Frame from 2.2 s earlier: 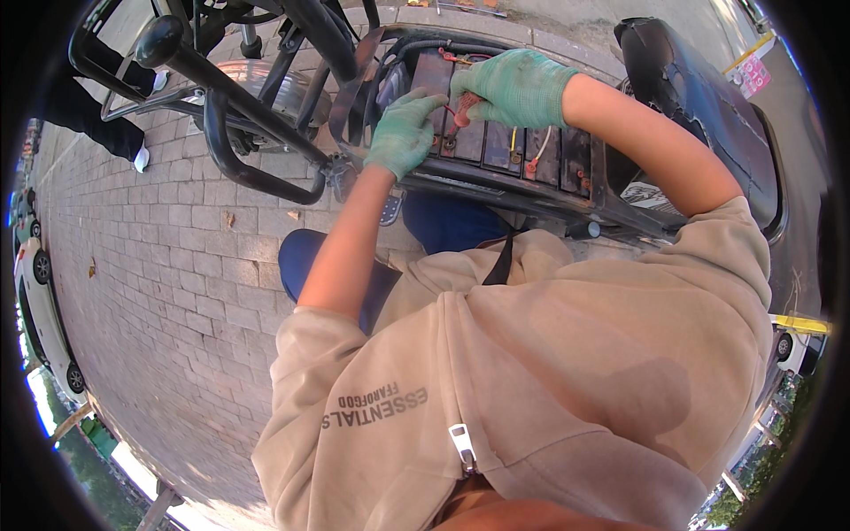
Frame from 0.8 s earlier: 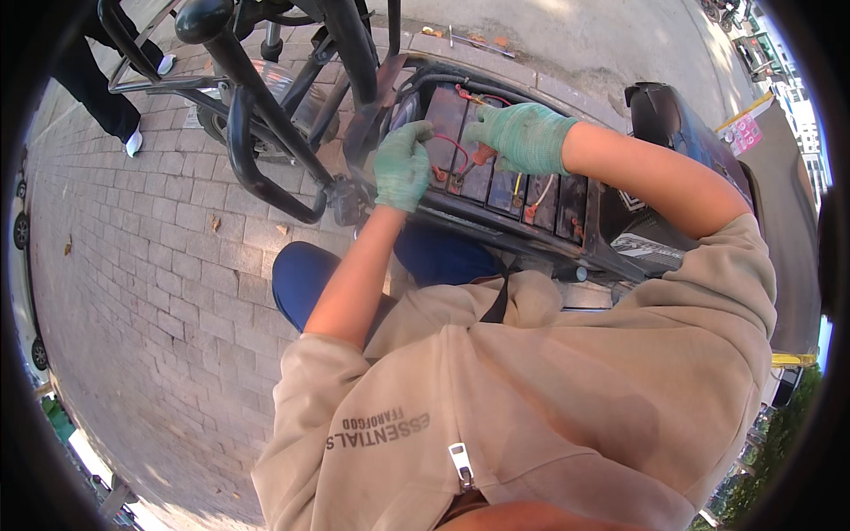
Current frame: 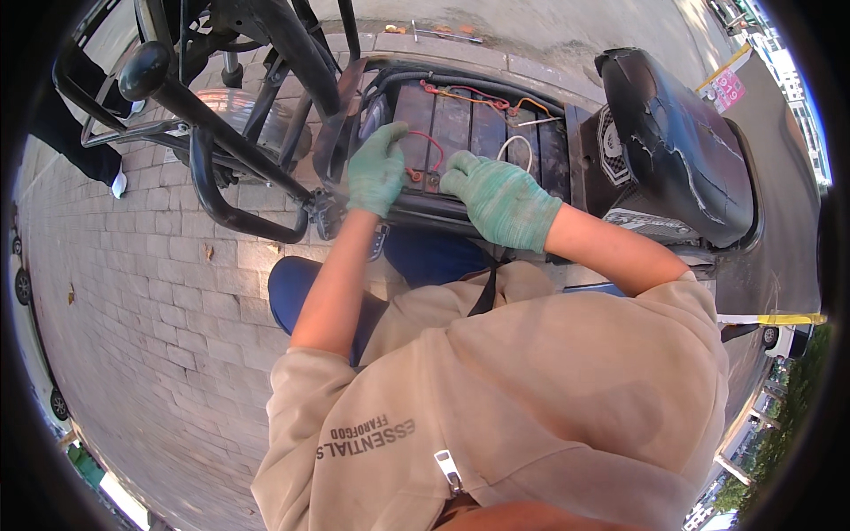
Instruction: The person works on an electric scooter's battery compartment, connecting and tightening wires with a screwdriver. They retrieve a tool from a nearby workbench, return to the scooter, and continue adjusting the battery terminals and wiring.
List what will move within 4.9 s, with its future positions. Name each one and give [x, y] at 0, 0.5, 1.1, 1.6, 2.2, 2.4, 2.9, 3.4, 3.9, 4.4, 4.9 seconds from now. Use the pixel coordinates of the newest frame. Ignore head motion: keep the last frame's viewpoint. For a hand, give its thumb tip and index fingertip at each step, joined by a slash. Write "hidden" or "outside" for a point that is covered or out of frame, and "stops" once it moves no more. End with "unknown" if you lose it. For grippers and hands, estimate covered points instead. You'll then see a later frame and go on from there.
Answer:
red-handled screwdriver: [448, 178] [453, 172] [448, 162] [462, 159] [456, 155] [455, 162] [453, 162] [463, 149] [463, 147] [457, 153] [455, 157]
left hand: [394, 144]/[401, 127] [392, 141]/[402, 124] [393, 145]/[402, 126] [392, 143]/[402, 124] [389, 144]/[401, 124] [392, 144]/[402, 126] [393, 143]/[406, 125] [397, 143]/[409, 124] [401, 141]/[410, 122] [393, 181]/[398, 157] [395, 182]/[401, 162]
right hand: [473, 200]/[449, 187] [463, 179]/[452, 167] [461, 163]/[456, 156] [481, 165]/[463, 149] [465, 154]/[464, 140] [467, 166]/[465, 153] [476, 158]/[460, 150] [470, 156]/[463, 142] [480, 146]/[463, 139] [469, 150]/[463, 144] [458, 163]/[460, 147]

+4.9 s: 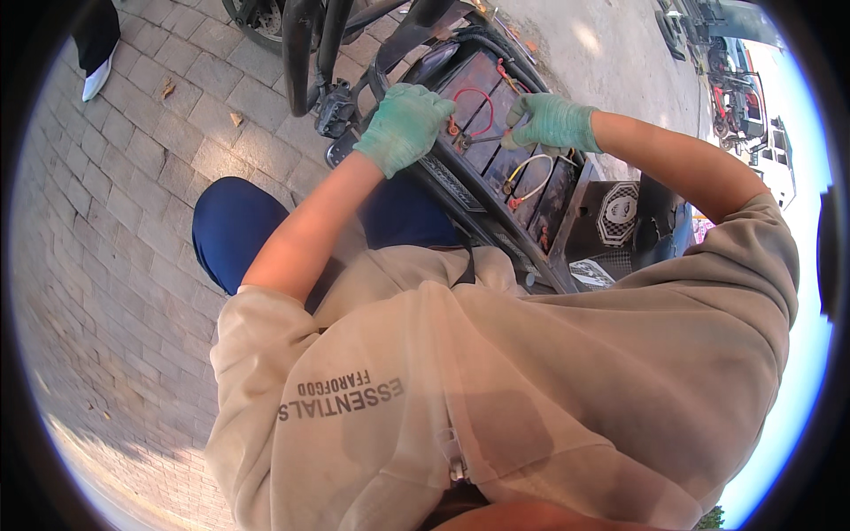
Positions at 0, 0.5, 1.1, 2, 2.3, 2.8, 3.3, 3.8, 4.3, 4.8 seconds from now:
red-handled screwdriver: [506, 138] [513, 130] [492, 105] [602, 294] hidden hidden hidden hidden hidden hidden
black electric scooter: [478, 117] [478, 117] [478, 117] [478, 117] [478, 117] [478, 117] [467, 109] [473, 112] [470, 112] [457, 130]
right hand: [509, 145]/[512, 134] [516, 139]/[516, 131] [496, 121]/[496, 119] [600, 308]/[598, 288] unknown

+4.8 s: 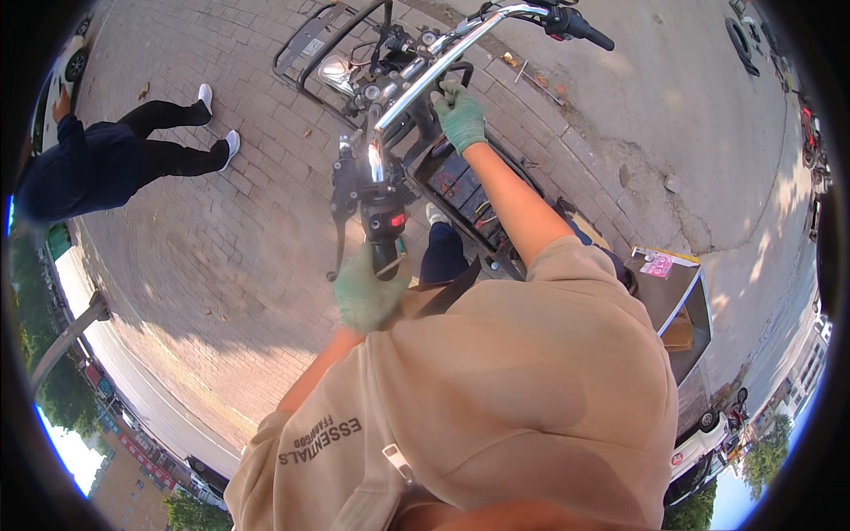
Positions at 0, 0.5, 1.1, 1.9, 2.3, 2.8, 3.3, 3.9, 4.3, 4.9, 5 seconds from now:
red-handled screwdriver: [386, 269] [366, 265] [358, 236] [370, 218] [388, 212] [400, 236] [388, 272] [371, 272] [365, 268] [341, 291] [343, 287]
black electric scooter: [454, 183] [466, 174] [469, 175] [475, 172] [475, 174] [475, 162] [462, 169] [455, 166] [450, 164] stops
left hand: [400, 265]/[381, 257] [394, 261]/[372, 249] [395, 251]/[377, 236] [406, 243]/[391, 229] [410, 240]/[396, 221] [416, 258]/[398, 240] [388, 257]/[374, 267] [375, 260]/[360, 268] [367, 257]/[353, 267] [349, 278]/[338, 290] [349, 279]/[337, 289]
right hand: [433, 102]/[440, 92] [491, 280]/[492, 280] [571, 297]/[569, 296] [571, 309]/[572, 310] [540, 301]/[543, 297] [508, 124]/[515, 114] [436, 78]/[448, 72] [413, 63]/[427, 57] [410, 60]/[421, 55] [392, 73]/[411, 69] [388, 74]/[408, 65]

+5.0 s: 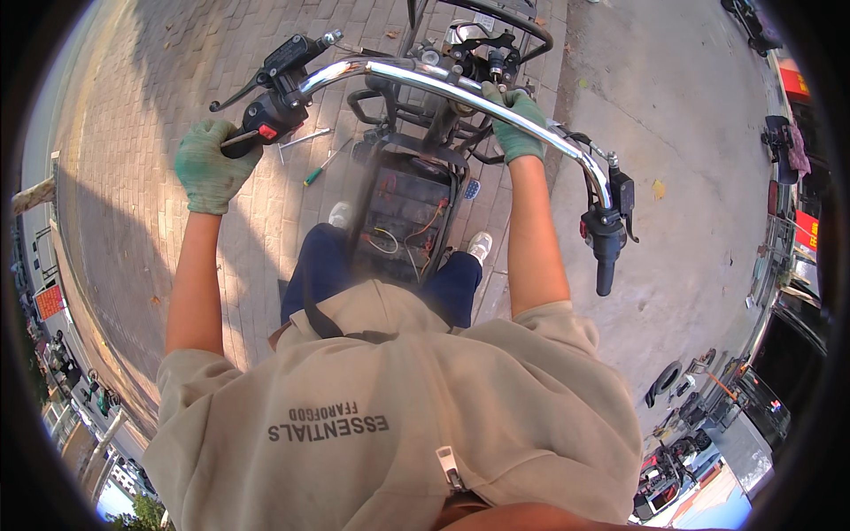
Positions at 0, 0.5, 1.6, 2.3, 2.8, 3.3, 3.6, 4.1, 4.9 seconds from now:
red-handled screwdriver: [239, 139] [248, 131] [258, 128] [260, 129] [254, 131] [255, 129] [256, 127] [248, 133] [464, 134]
black electric scooter: [412, 179] [403, 187] [405, 186] [401, 189] [411, 181] [414, 188] [415, 188] [425, 209] [442, 194]
left hand: [250, 141]/[235, 135] [258, 134]/[240, 135] [266, 133]/[246, 131] [266, 135]/[246, 136] [266, 135]/[247, 135] [269, 133]/[246, 134] [269, 132]/[247, 136] [264, 134]/[246, 137] [485, 74]/[488, 82]
right hand: [485, 84]/[500, 101] [508, 78]/[499, 92] [489, 90]/[511, 94] [496, 81]/[509, 98] [494, 83]/[504, 102] [496, 109]/[491, 121] [507, 139]/[511, 138] [592, 242]/[621, 231] [587, 236]/[606, 230]

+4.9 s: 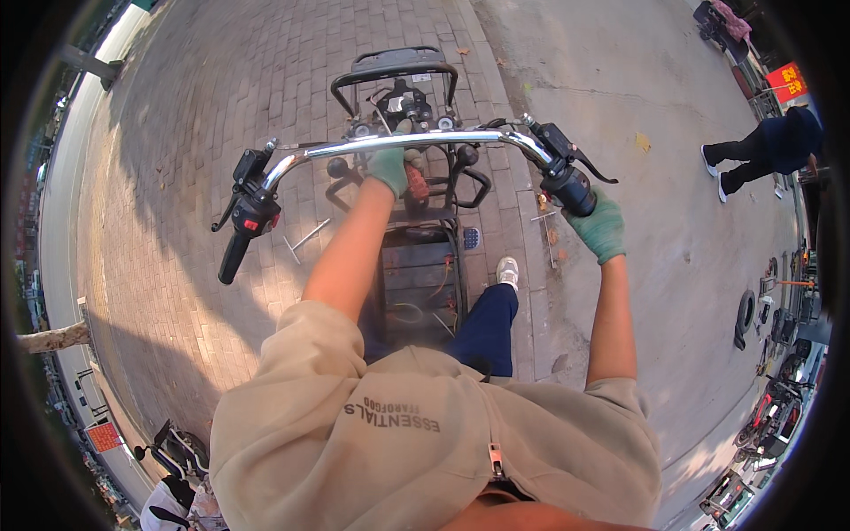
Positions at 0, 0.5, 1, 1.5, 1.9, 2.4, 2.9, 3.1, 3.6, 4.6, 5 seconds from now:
red-handled screwdriver: [414, 179] [410, 182] [396, 163] [201, 240] [234, 195] [218, 131] [381, 116] [407, 79] [374, 111] [274, 153] [271, 154]
black electric scooter: [420, 239] [421, 238] [410, 240] [410, 240] [401, 241] [413, 245] stops
left hand: [406, 122]/[412, 127] [405, 122]/[409, 124] [397, 169]/[402, 155] [208, 231]/[198, 213] [234, 200]/[229, 186] [234, 136]/[239, 125] [408, 113]/[408, 115] [401, 105]/[408, 102] [363, 131]/[374, 132] [261, 103]/[284, 81] [253, 97]/[279, 80]
right hand: [564, 211]/[581, 196] [574, 208]/[591, 194] [522, 188]/[528, 181] [416, 138]/[434, 133] [423, 132]/[426, 124] [422, 134]/[439, 134] [421, 138]/[432, 141] [436, 170]/[445, 169] [444, 280]/[446, 277] [393, 350]/[401, 346] [386, 348]/[392, 344]

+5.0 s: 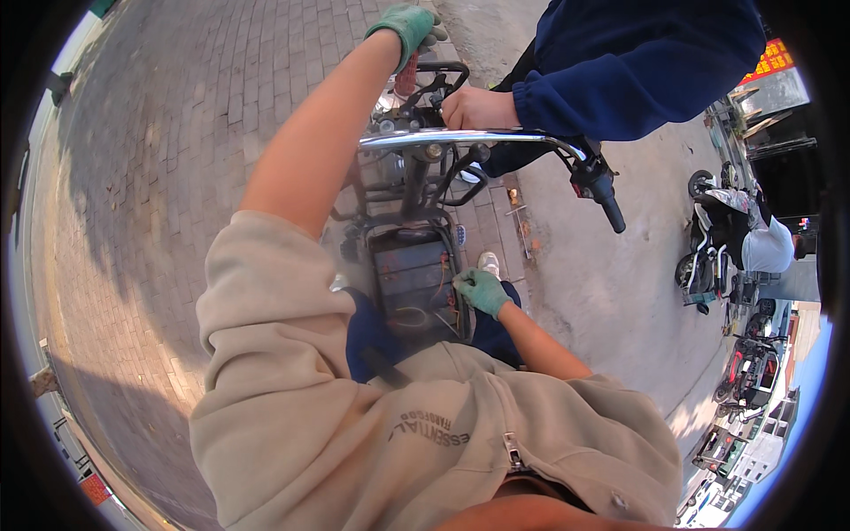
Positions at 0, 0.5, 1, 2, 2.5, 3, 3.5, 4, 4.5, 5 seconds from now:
red-handled screwdriver: [405, 72] [406, 75] [413, 75] [372, 73] [254, 203] [256, 213] [258, 211] [257, 199] [251, 188] hidden
black electric scooter: [409, 239] [409, 239] [409, 239] [409, 239] [449, 253] [447, 253] [450, 251] [444, 264] stops
left hand: [422, 20]/[437, 19] [424, 19]/[435, 20] [436, 19]/[444, 22] outside/[427, 3] [269, 198]/[250, 206] [265, 197]/[247, 219] [264, 196]/[251, 220] [264, 191]/[248, 213] [258, 181]/[238, 201] [263, 193]/[243, 206]
right hand: [456, 285]/[457, 283] [451, 289]/[453, 287] [453, 287]/[456, 285] [604, 208]/[615, 195] [579, 194]/[584, 190] [578, 184]/[586, 175] [580, 179]/[590, 173] [574, 185]/[582, 184] [573, 181]/[581, 170] [574, 188]/[577, 176]

